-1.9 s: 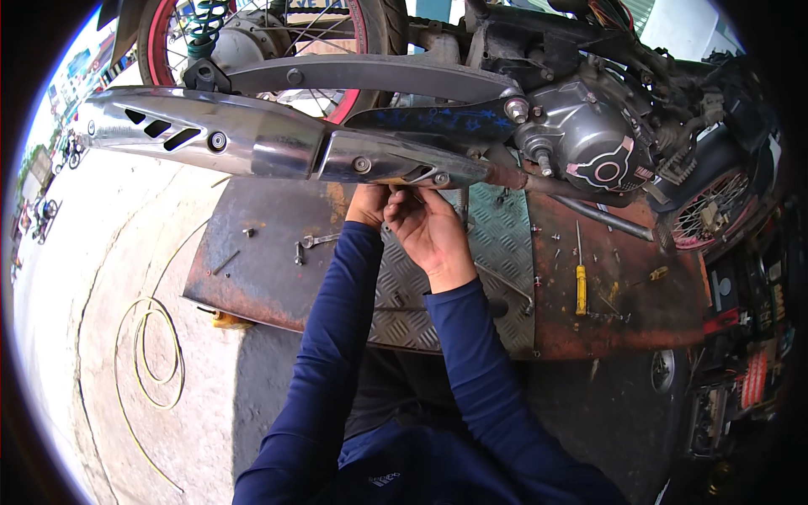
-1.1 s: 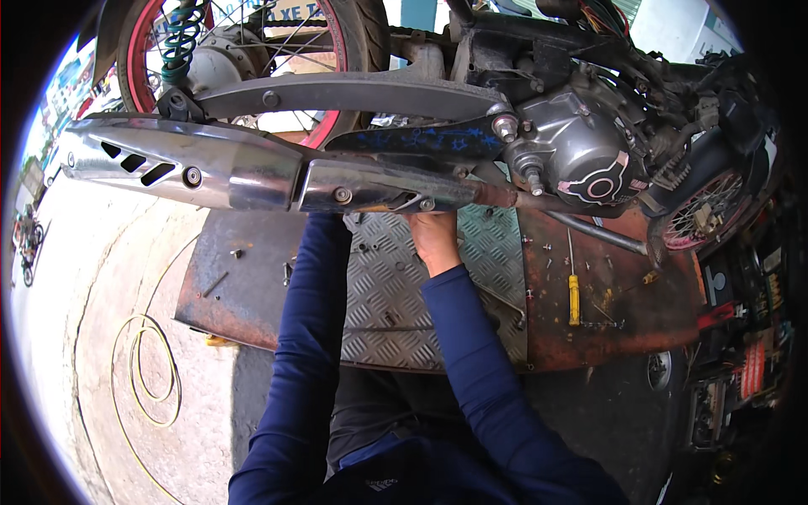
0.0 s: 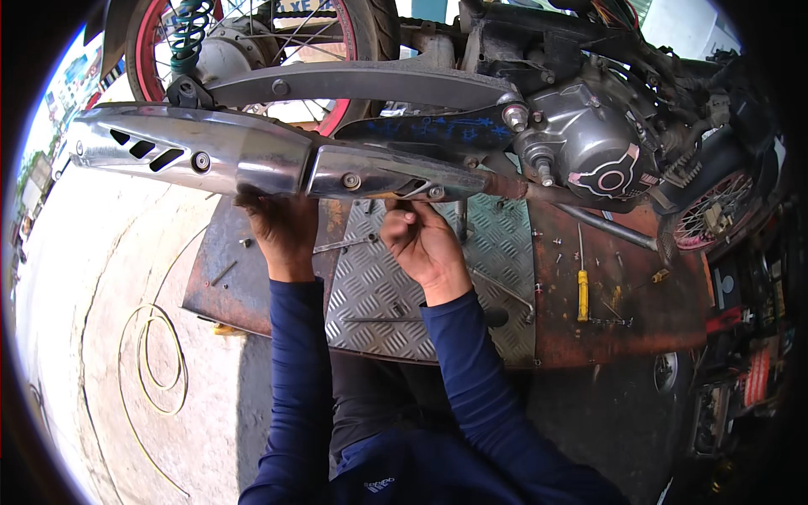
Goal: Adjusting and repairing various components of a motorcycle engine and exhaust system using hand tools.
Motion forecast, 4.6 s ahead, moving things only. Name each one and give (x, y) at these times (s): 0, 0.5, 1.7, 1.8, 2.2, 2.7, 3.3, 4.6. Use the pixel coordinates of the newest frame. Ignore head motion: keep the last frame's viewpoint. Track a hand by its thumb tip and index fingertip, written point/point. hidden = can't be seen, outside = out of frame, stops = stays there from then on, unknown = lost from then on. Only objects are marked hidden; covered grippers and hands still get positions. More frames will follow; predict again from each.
chrome exhaust muffler with rusty pipe: (309, 165) (305, 163) (335, 186) (336, 189) (325, 189) (307, 198) (282, 193) (290, 200)
left hand: (226, 200)/(258, 148) (226, 201)/(253, 150) (242, 205)/(260, 167) (245, 204)/(266, 165) (220, 216)/(246, 161) (201, 211)/(231, 165) (183, 212)/(203, 167) (165, 220)/(190, 162)
right hand: (415, 193)/(402, 191) (386, 249)/(396, 254) (672, 207)/(667, 204) (671, 207)/(667, 205) (645, 176)/(635, 166) (644, 182)/(633, 171) (653, 189)/(633, 189) (676, 164)/(673, 145)

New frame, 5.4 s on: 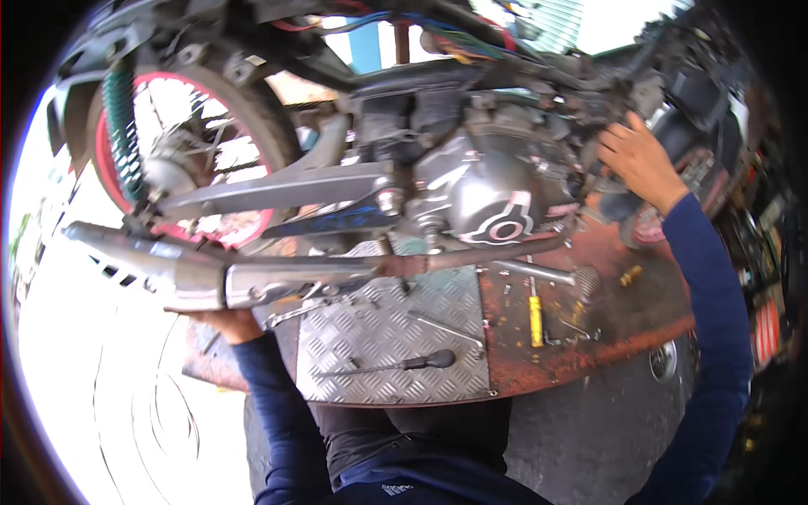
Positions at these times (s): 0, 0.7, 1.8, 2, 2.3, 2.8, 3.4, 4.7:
chrome exhaust muffler with rusty pipe: (237, 284) (253, 278) (274, 281) (278, 279) stops
left hand: (168, 310)/(179, 260) (178, 306)/(195, 253) (210, 301)/(223, 257) (216, 298)/(229, 259) (214, 297)/(229, 260) (368, 354)/(366, 355) (481, 393)/(488, 377) (738, 327)/(736, 332)
right hand: (609, 166)/(608, 157) (610, 166)/(602, 143) (606, 165)/(598, 141) (606, 164)/(598, 140) (604, 165)/(596, 139) (586, 377)/(590, 377) (527, 387)/(541, 376) (729, 430)/(730, 429)

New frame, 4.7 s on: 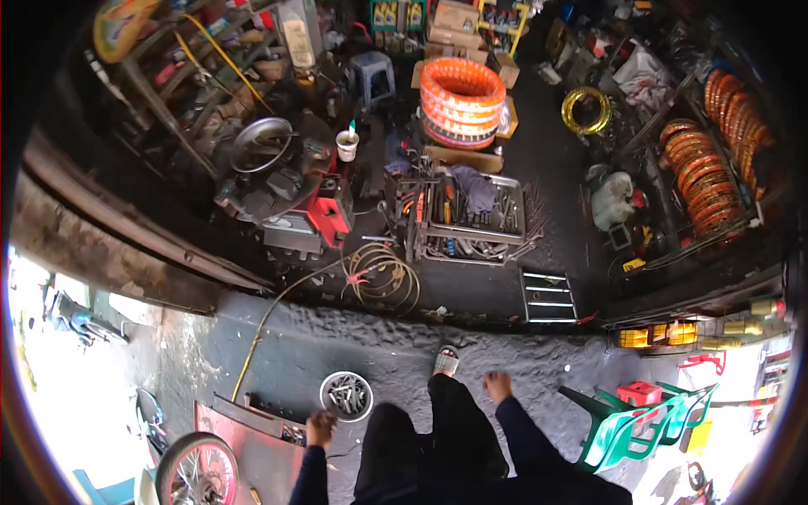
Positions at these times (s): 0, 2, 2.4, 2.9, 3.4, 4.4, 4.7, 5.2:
left hand: (329, 417)/(334, 420) outside outside outside outside outside outside outside
right hand: (485, 383)/(487, 381) outside outside outside outside outside outside outside

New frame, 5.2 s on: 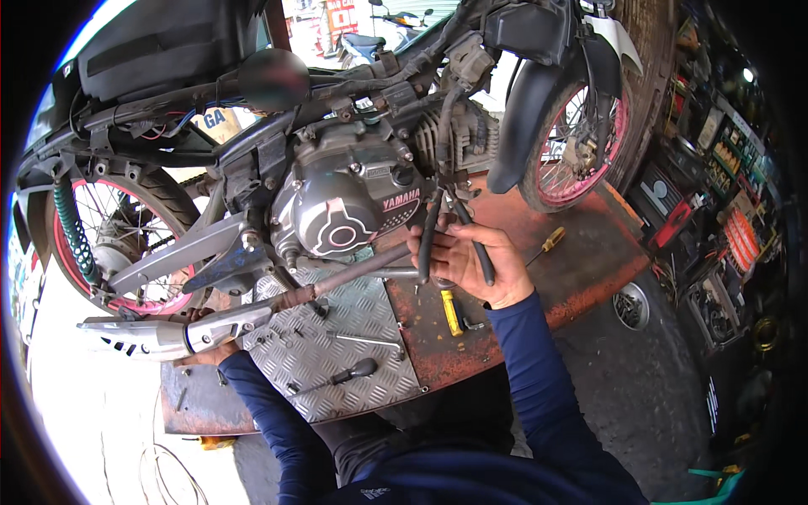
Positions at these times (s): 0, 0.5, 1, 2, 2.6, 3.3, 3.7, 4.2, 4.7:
black long-nose pliers: (448, 225) (428, 217) (455, 219) (537, 259) (539, 272) stops
right hand: (454, 226)/(433, 216) (438, 256)/(428, 226) (482, 249)/(457, 206) (539, 275)/(546, 270) (435, 140)/(447, 140) (440, 152)/(450, 155) (445, 159)/(450, 166) (448, 152)/(451, 162) (449, 147)/(450, 158)

